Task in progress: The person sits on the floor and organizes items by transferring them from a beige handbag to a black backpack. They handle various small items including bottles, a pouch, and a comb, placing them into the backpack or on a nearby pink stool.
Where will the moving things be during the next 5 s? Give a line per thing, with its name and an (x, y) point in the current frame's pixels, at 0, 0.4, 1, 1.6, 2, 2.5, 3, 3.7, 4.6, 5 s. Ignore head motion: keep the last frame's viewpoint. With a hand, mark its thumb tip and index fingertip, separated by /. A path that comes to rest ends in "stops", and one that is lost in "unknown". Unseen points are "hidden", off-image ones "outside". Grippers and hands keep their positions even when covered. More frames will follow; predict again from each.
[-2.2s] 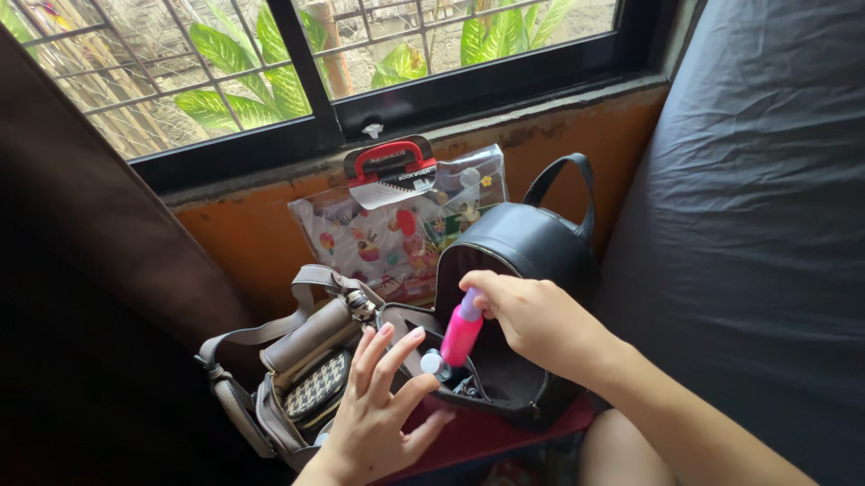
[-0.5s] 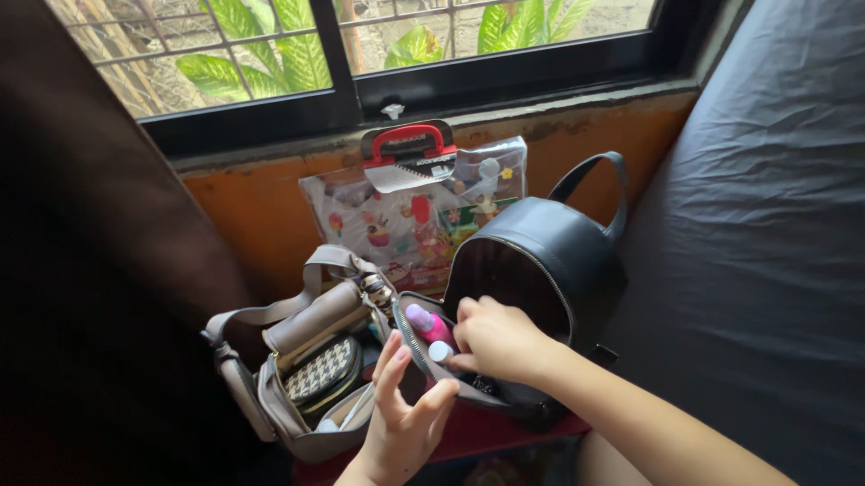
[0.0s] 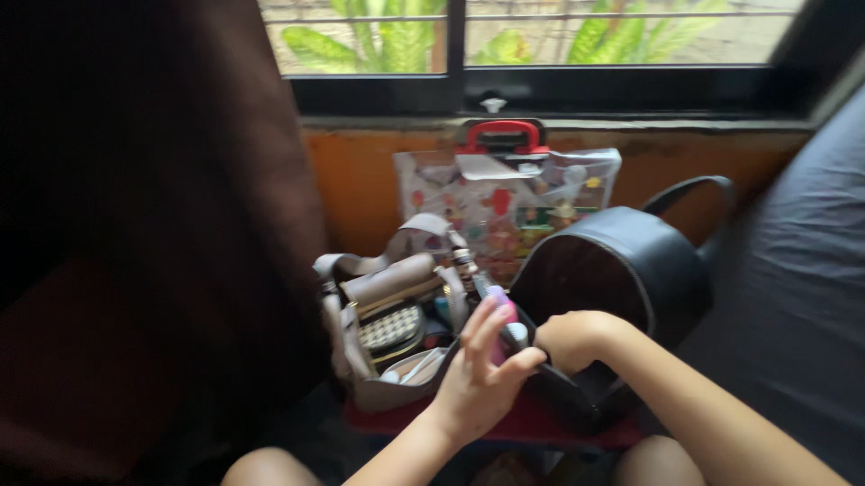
black backpack: (601, 308) (608, 312) (608, 310) (600, 312) (603, 311) (616, 304) (615, 286) (611, 288) (615, 294) (613, 296)
small yellow-green bottle: hidden hidden hidden hidden hidden (403, 358) (427, 258) (549, 363) (541, 373) (539, 372)
left hand: (526, 361)/(539, 356) (527, 359)/(536, 349) (479, 347)/(489, 325) (388, 365)/(394, 368) (391, 365)/(391, 360) (400, 372)/(409, 359) (434, 253)/(421, 250) (548, 358)/(553, 346) (541, 369)/(532, 351) (504, 329)/(511, 308)
right hand: (562, 372)/(557, 365) (550, 357)/(552, 351) (550, 344)/(550, 342) (539, 368)/(520, 347) (539, 369)/(526, 349) (547, 338)/(541, 326) (589, 363)/(573, 329) (570, 342)/(557, 317) (555, 336)/(553, 298) (554, 341)/(553, 307)

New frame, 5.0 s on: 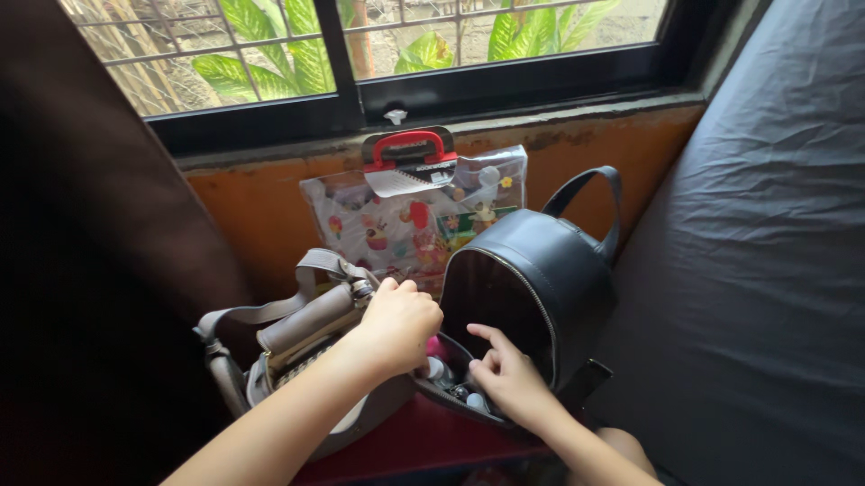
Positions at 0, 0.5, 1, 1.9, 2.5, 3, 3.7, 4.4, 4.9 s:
black backpack: (524, 311) (508, 321) (482, 345) stops
beige handbag: (311, 354) (311, 354) (311, 354) (309, 389) (305, 393) (299, 400) (292, 400) (283, 405) (289, 398)
houndstooth coin pouch: (300, 367) (300, 367) (300, 367) (271, 391) (263, 427) (396, 434) (390, 411) outside outside
left hand: (417, 366)/(423, 341) (372, 307)/(362, 284) (219, 356)/(160, 327) (228, 363)/(219, 365) (199, 380)/(182, 385) (225, 386)/(178, 389) (219, 409)/(180, 399) (217, 414)/(182, 401) (220, 411)/(187, 399)
right hand: (474, 367)/(472, 329) (457, 406)/(456, 333) (414, 340)/(408, 300) (293, 394)/(285, 374) (346, 410)/(342, 379) (430, 401)/(439, 393) (418, 356)/(426, 338) (282, 396)/(270, 388) (264, 400)/(256, 393)

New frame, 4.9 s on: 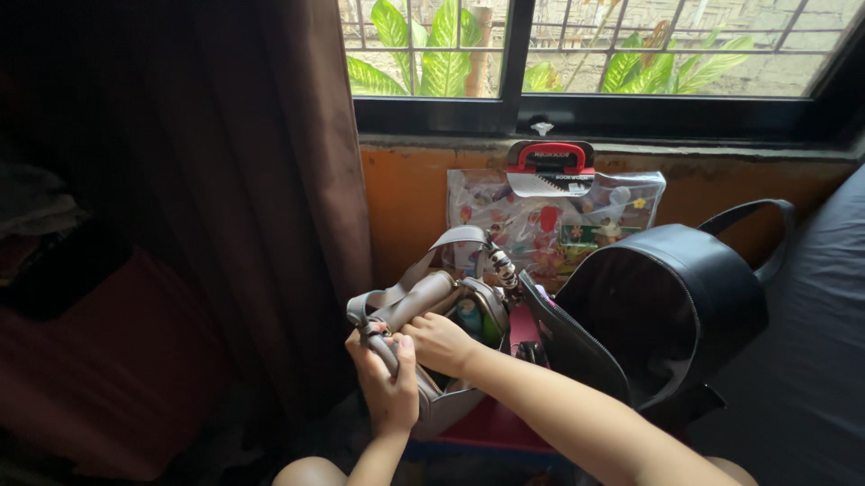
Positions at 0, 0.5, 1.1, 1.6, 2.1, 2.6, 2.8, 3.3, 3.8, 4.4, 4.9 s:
beige handbag: (443, 348) (445, 355) (444, 357) (442, 356) (407, 372) (406, 369) (406, 369) (423, 370) (421, 368) (407, 366) (406, 366)
pale comb and hand mirror: hidden hidden (538, 440) (520, 483) (498, 368) (493, 361) (486, 379) stops
black zip pouch: (461, 374) (461, 374) (461, 374) (461, 374) (461, 374) (461, 374) (461, 374) (461, 374) (400, 382) (380, 384) (385, 372)
left hand: (406, 340)/(377, 324) (404, 341)/(377, 330) (412, 341)/(380, 323) (375, 321)/(349, 307) (369, 367)/(332, 361) (371, 372)/(337, 367) (372, 366)/(337, 358) (376, 360)/(357, 344) (371, 341)/(354, 320) (366, 339)/(317, 327) (388, 391)/(330, 352)
right hand: (407, 349)/(400, 342) (428, 343)/(417, 335) (535, 389)/(539, 344) (518, 418)/(500, 397) (504, 341)/(496, 322) (494, 317)/(491, 296) (490, 322)/(485, 297) (463, 362)/(422, 357) (431, 351)/(408, 341) (408, 349)/(392, 338) (392, 337)/(395, 322)

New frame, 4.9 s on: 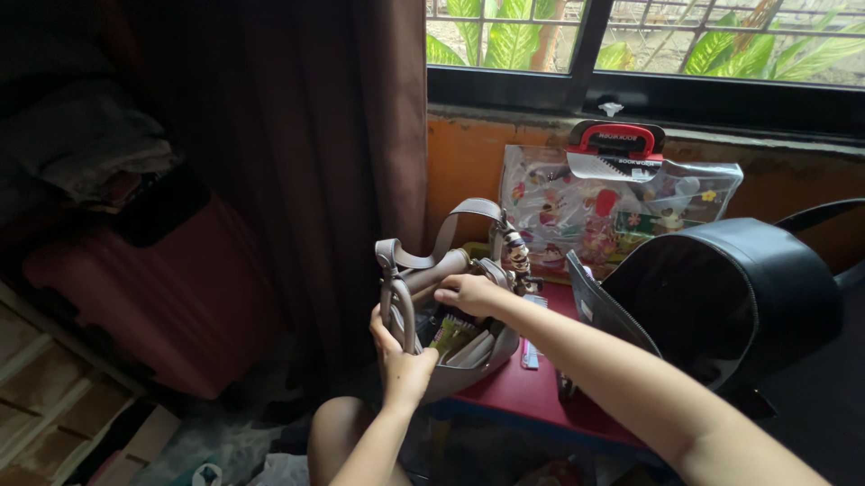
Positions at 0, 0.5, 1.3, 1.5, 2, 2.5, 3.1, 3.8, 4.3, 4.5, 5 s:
beige handbag: (449, 327) (454, 326) (436, 332) (425, 312) (311, 304) (327, 332) (427, 336) (431, 339) (368, 331) (338, 324) (383, 341)
black zip pouch: (435, 321) (441, 320) (456, 265) (491, 205) (484, 251) (497, 275) (504, 276) (514, 277) stops
teal roll-on bottle: (580, 295) (580, 295) (580, 295) (580, 295) (580, 295) (580, 295) (580, 295) (476, 280) (441, 275) (474, 286) (489, 299)
left hand: (430, 346)/(380, 302) (432, 347)/(388, 305) (401, 323)/(360, 296) (384, 314)/(340, 284) (282, 322)/(235, 311) (292, 350)/(243, 320) (396, 360)/(355, 318) (396, 357)/(354, 317) (339, 344)/(285, 316) (315, 341)/(256, 313) (352, 361)/(300, 325)
right hand: (436, 299)/(440, 287) (469, 323)/(431, 297) (461, 293)/(446, 234) (480, 220)/(464, 183) (488, 270)/(484, 237) (510, 264)/(490, 236) (443, 316)/(431, 315) (439, 357)/(418, 362) (445, 286)/(427, 261) (478, 285)/(468, 265) (506, 250)/(513, 238)

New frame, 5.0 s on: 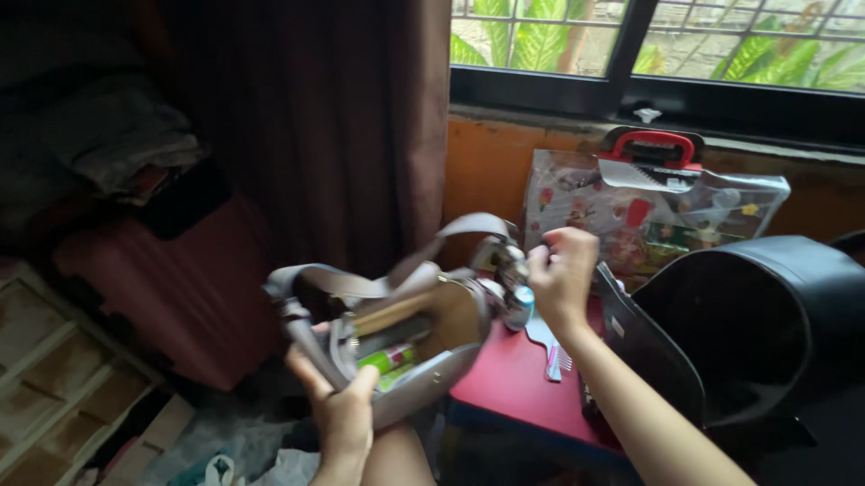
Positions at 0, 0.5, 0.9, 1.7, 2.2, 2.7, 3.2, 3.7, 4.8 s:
beige handbag: (403, 348) (433, 357) (394, 363) (388, 366) (373, 373) (390, 375) (392, 386) stops
bottle with lime green cap: (385, 359) (416, 380) (466, 316) (502, 330) (518, 336) stops
folded white papers: hidden hidden hidden hidden hidden (413, 409) (410, 436) (406, 431) (425, 413)
left hand: (371, 368)/(318, 329) (401, 386)/(358, 335) (367, 373)/(317, 338) (365, 418)/(303, 379) (358, 426)/(291, 399) (368, 418)/(304, 389) (369, 450)/(296, 424) (367, 440)/(300, 411) (362, 454)/(299, 426)
right hand: (532, 257)/(541, 244) (423, 379)/(406, 363) (466, 316)/(456, 289) (493, 314)/(498, 290) (405, 378)/(396, 373) (437, 421)/(418, 399) (434, 436)/(404, 423) (423, 425)/(404, 410) (440, 406)/(424, 392)

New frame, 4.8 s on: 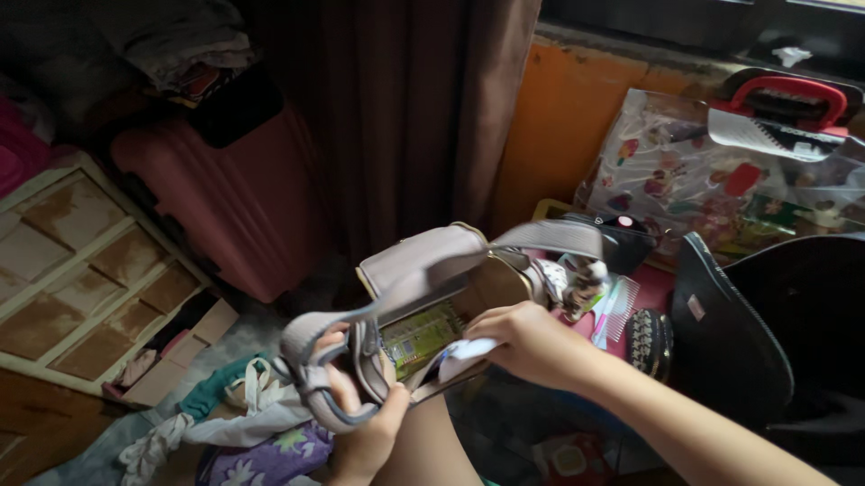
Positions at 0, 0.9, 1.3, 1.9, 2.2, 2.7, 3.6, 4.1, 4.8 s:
beige handbag: (432, 321) (433, 327) (440, 337) (451, 333) (450, 332) (450, 331) (453, 326) (385, 302) (402, 295)
folded white papers: (466, 356) (509, 331) (485, 389) (474, 366) (480, 351) (480, 310) (507, 306) (586, 312) (617, 291)
left hand: (396, 383)/(337, 345) (400, 379)/(383, 362) (396, 377)/(358, 350) (405, 381)/(382, 351) (406, 384)/(375, 357) (411, 393)/(391, 356) (422, 405)/(383, 341) (365, 341)/(308, 311) (390, 350)/(321, 313)
right hand: (483, 353)/(468, 336) (508, 347)/(495, 321) (498, 398)/(486, 378) (488, 374)/(475, 349) (487, 361)/(469, 347) (484, 327)/(461, 312) (504, 320)/(486, 303) (579, 324)/(563, 305) (610, 297)/(620, 292)

